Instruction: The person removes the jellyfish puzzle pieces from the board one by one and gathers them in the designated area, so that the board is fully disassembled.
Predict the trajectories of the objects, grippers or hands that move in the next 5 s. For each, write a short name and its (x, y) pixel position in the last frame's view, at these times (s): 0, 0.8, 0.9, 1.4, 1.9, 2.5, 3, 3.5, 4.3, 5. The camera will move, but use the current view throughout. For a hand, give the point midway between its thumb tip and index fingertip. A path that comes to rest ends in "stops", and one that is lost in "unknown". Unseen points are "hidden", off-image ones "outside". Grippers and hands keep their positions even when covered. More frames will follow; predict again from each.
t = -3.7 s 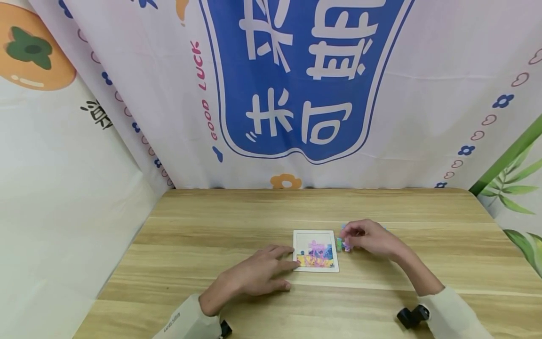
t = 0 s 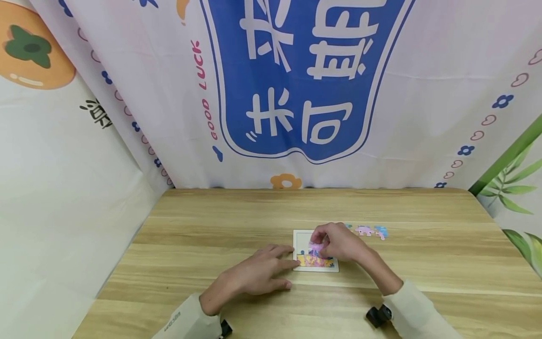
pink and purple puzzle piece: (315, 250) (315, 247) (315, 247) (315, 247) (320, 244) (338, 243) (353, 242) (366, 241) stops
right hand: (309, 250) (309, 248) (310, 247) (309, 242) (313, 238) (330, 236) (346, 235) (357, 235) (360, 239) (359, 243)

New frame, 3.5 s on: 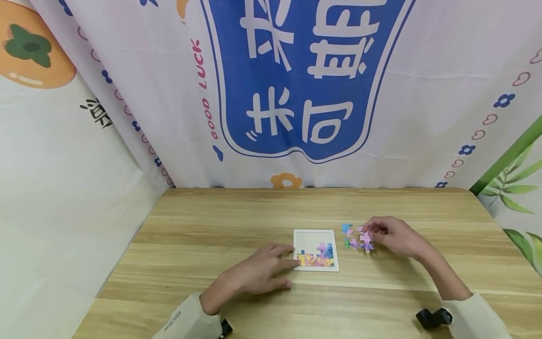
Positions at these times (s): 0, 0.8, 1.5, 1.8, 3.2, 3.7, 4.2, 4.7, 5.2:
right hand: (358, 234) (360, 238) (359, 242) (355, 241) (320, 249) (319, 250) (319, 250) (319, 245) (329, 241)

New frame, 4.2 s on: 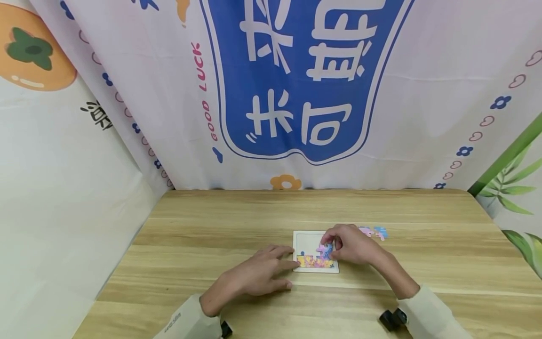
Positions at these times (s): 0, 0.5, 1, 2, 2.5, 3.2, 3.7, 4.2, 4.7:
blue and pink puzzle piece: (325, 250) (325, 250) (335, 247) (377, 246) (387, 247) (385, 248) (384, 247) hidden hidden
right hand: (318, 251) (319, 246) (329, 242) (369, 243) (379, 244) (377, 246) (378, 245) (358, 242) (334, 246)

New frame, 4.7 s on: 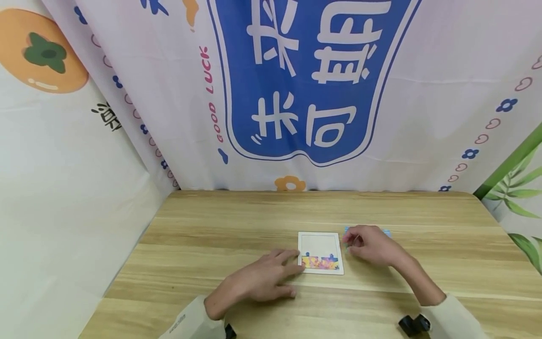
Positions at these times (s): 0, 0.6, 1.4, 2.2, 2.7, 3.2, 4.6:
yellow puzzle piece with blue tab: (307, 262) (307, 262) (307, 262) (308, 263) (308, 262) (308, 261) (329, 262)
right hand: (338, 248) (317, 254) (302, 259) (304, 262) (304, 261) (303, 260) (322, 254)

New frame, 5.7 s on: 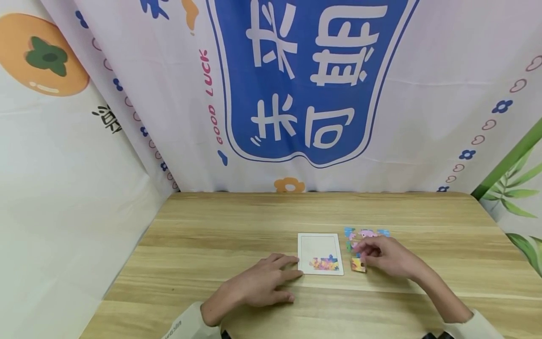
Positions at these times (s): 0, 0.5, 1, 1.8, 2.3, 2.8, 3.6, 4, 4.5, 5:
right hand: (348, 257) (347, 258) (348, 262) (329, 259) (315, 260) (313, 264) (315, 264) (314, 264) (314, 259) (324, 259)

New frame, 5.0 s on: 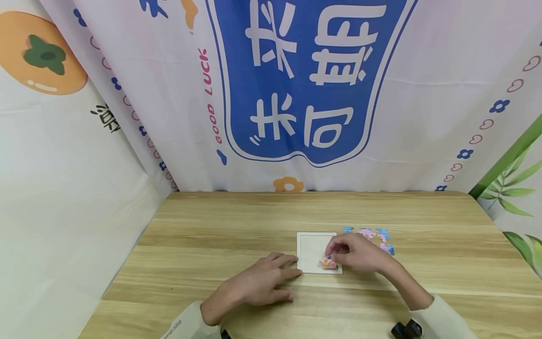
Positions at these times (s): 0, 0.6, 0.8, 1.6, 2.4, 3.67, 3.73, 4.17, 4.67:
orange and pink puzzle piece: (329, 264) (344, 263) (350, 263) (368, 264) (374, 265) (370, 264) stops
right hand: (323, 258) (337, 257) (341, 257) (358, 258) (366, 259) (363, 262) stops

